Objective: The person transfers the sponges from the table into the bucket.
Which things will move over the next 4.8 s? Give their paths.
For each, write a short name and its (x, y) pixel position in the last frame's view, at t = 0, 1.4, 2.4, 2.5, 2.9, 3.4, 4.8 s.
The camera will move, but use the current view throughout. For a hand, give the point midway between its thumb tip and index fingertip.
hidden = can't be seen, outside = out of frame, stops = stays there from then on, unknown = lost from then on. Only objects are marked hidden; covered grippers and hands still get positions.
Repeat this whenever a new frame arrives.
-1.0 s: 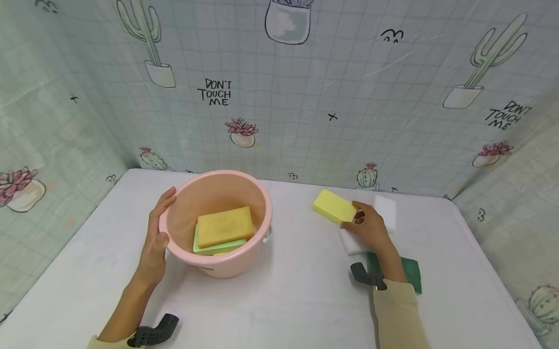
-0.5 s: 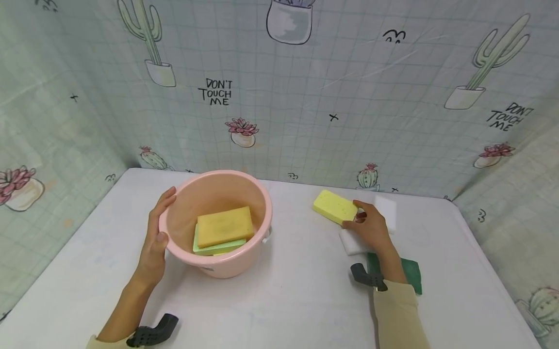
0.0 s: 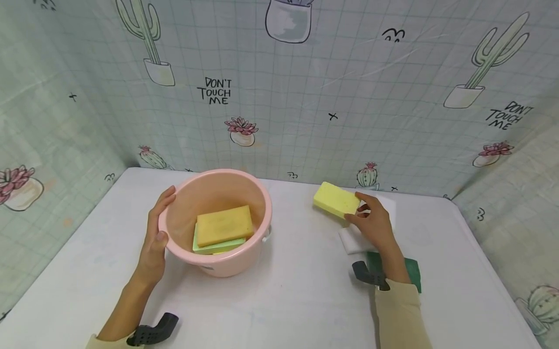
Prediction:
bright yellow sponge: (336, 201) (332, 188) (296, 179) (289, 179) (259, 185) (226, 194) (205, 212)
right hand: (351, 205) (350, 196) (314, 187) (309, 187) (278, 189) (246, 194) (220, 207)

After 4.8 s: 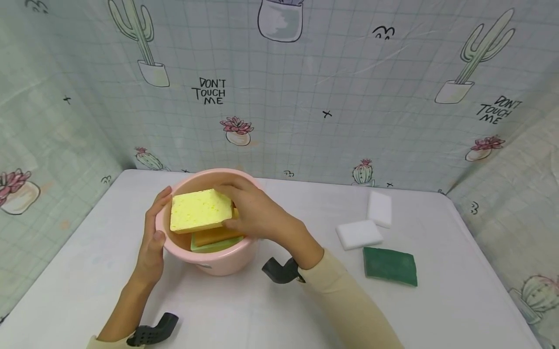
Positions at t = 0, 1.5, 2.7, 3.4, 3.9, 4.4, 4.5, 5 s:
bright yellow sponge: (201, 210) (211, 223) stops
right hand: (216, 206) (242, 200) (329, 213) (372, 231) stops

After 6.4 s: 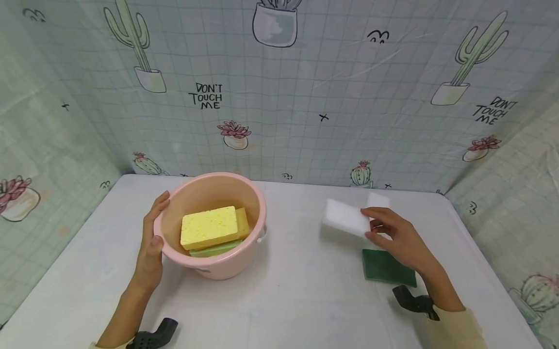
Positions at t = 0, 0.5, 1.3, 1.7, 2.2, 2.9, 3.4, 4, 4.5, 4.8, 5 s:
white foam sponge: (348, 218) (336, 207) (306, 202) (292, 206) (262, 213) (224, 218) (215, 228) (205, 227) (203, 230) (204, 237) (209, 242)
right hand: (364, 224) (353, 217) (327, 210) (312, 214) (283, 216) (248, 216) (235, 223) (224, 221) (225, 224) (224, 230) (225, 233)

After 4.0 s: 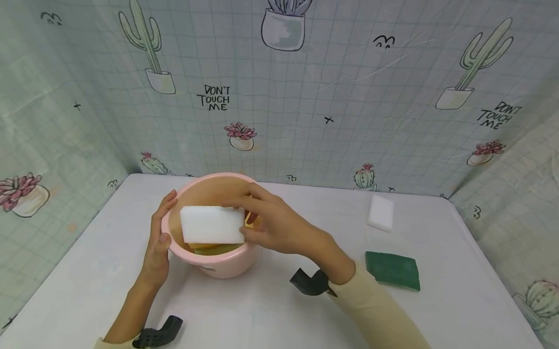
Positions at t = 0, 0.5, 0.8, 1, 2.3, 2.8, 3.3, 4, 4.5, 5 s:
white foam sponge: (212, 225) (211, 228) (211, 236) (215, 241) (227, 246) stops
right hand: (232, 219) (232, 223) (231, 228) (231, 232) (294, 232) (340, 237) (379, 250) (407, 259) (411, 266) (406, 272)

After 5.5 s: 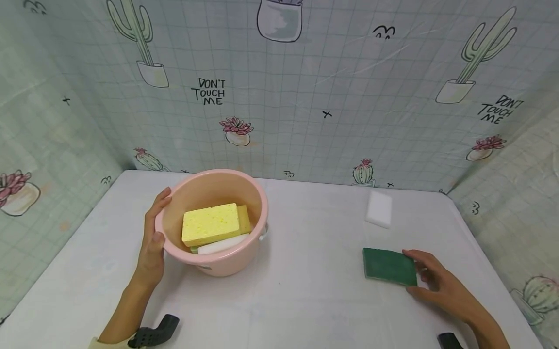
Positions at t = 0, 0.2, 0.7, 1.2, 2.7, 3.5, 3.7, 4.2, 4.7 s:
dark green scouring sponge: (390, 267) (389, 266) (389, 264) (385, 266) (357, 224) (322, 207) (309, 203) (271, 198) (235, 197)
right hand: (405, 273) (405, 273) (405, 272) (402, 269) (376, 229) (343, 212) (330, 208) (290, 201) (254, 198)

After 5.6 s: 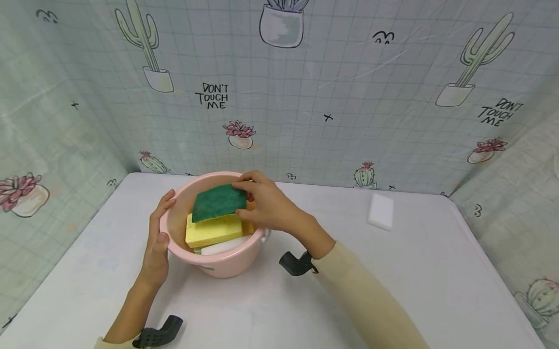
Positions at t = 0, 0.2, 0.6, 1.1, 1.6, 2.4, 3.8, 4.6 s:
right hand: (233, 199) (230, 199) (226, 203) (226, 205) (229, 202) (281, 203) (359, 210) (387, 209)

